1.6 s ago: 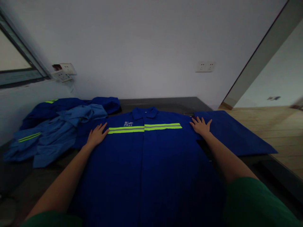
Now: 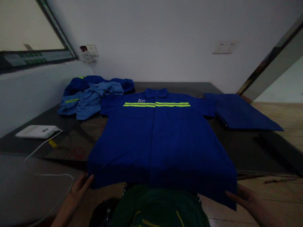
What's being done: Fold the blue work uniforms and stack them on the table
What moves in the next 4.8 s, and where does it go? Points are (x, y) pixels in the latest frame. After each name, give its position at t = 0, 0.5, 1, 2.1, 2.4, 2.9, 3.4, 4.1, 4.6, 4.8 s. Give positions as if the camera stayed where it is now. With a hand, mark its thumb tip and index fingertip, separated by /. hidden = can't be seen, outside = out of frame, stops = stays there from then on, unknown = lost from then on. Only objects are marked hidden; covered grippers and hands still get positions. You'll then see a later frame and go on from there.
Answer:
dark blue work shirt with reflective stripes: (153, 131) (152, 130) (152, 130) (157, 130) (156, 131) (157, 132) (166, 134) (167, 134) (169, 132) (170, 132)
right hand: (225, 188)/(220, 185) (215, 113)/(216, 115) (214, 106)/(211, 103) (106, 110)/(104, 107) (106, 107)/(103, 108) (132, 93)/(130, 89) (161, 107)/(158, 102) (165, 107)/(166, 102) (138, 127)/(133, 128) (132, 123)/(129, 127)

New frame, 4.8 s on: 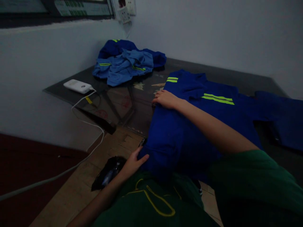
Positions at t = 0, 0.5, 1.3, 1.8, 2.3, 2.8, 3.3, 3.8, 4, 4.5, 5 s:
dark blue work shirt with reflective stripes: (193, 123) (193, 122) (190, 121) (191, 119) (191, 119) (185, 119) (185, 113) (186, 116) (186, 117) (187, 116) (186, 114)
left hand: (150, 154)/(150, 147) (144, 148)/(146, 141) (134, 150)/(132, 142) (128, 157)/(130, 153) (139, 152)/(137, 153) (177, 72)/(179, 72) (183, 71)/(181, 73) (183, 74)/(182, 75) (184, 75)/(182, 75) (187, 75)/(186, 75) (182, 73)/(182, 72)
right hand: (158, 102)/(154, 105) (159, 89)/(158, 88) (181, 120)/(180, 111) (182, 120)/(181, 113) (187, 124)/(182, 117) (179, 119)/(174, 110) (197, 99)/(194, 94) (201, 93)/(197, 95) (197, 100)/(193, 101) (203, 100)/(194, 94) (194, 105)/(192, 97)

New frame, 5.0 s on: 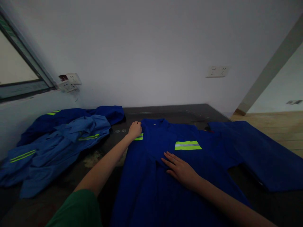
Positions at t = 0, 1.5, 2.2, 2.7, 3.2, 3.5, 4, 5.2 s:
dark blue work shirt with reflective stripes: (165, 175) (169, 186) (170, 188) (170, 186) (168, 183) stops
left hand: (142, 126)/(142, 123) (153, 164)/(154, 163) (154, 173)/(156, 167) (156, 179)/(156, 160) (149, 152)/(152, 150) (149, 151)/(152, 143) (146, 147)/(147, 139) (156, 184)/(160, 172)
right hand: (167, 170)/(161, 159) (159, 169)/(156, 167) (164, 171)/(157, 166) (160, 180)/(154, 172) (149, 161)/(150, 157) (150, 164)/(154, 156) (150, 176)/(147, 161) outside/(193, 223)

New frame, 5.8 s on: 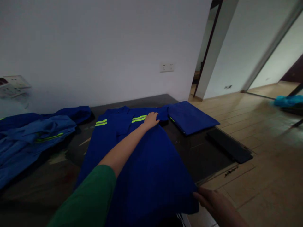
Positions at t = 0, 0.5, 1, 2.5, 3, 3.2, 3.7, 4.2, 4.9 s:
dark blue work shirt with reflective stripes: (133, 151) (134, 151) (116, 155) (113, 149) (116, 145) (116, 144) (115, 146) (114, 147) (113, 148)
left hand: (158, 121)/(158, 115) (160, 112)/(161, 111) (104, 113)/(103, 108) (110, 133)/(115, 129) (110, 133)/(114, 131) (110, 133)/(113, 132) (115, 136)/(114, 134) (114, 137)/(115, 137) (115, 139)/(117, 137)

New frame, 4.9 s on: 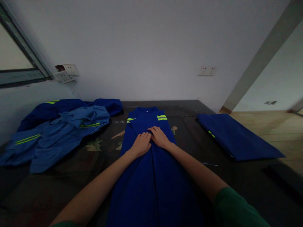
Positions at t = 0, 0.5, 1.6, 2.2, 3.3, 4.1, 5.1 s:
dark blue work shirt with reflective stripes: (150, 153) (150, 145) (149, 140) (148, 140) (148, 140) (150, 143) (151, 149)
left hand: (149, 142)/(151, 140) (153, 138)/(152, 139) (152, 136)/(153, 137) (152, 137)/(155, 131) stops
right hand: (151, 135)/(147, 131) (166, 112)/(163, 112) (162, 109)/(162, 107) (156, 114)/(158, 111) (151, 111)/(153, 108) (154, 108)/(152, 109) (151, 110)/(154, 107)

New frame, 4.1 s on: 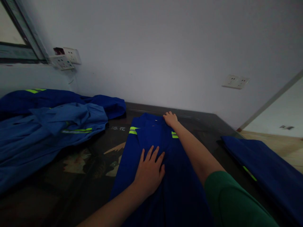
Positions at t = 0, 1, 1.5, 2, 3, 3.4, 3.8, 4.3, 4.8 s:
dark blue work shirt with reflective stripes: (156, 170) (154, 172) (154, 172) (154, 172) (154, 172) (154, 172) (154, 172) (154, 172) (155, 179)
left hand: (164, 164)/(165, 153) (164, 165)/(165, 153) (164, 165)/(165, 153) (164, 165)/(165, 153) (164, 165)/(164, 153) (164, 173)/(169, 160) outside unknown
right hand: (165, 118)/(162, 119) (161, 120)/(165, 117) (141, 119)/(143, 116) (141, 120)/(142, 116) (177, 147)/(170, 142) outside outside unknown

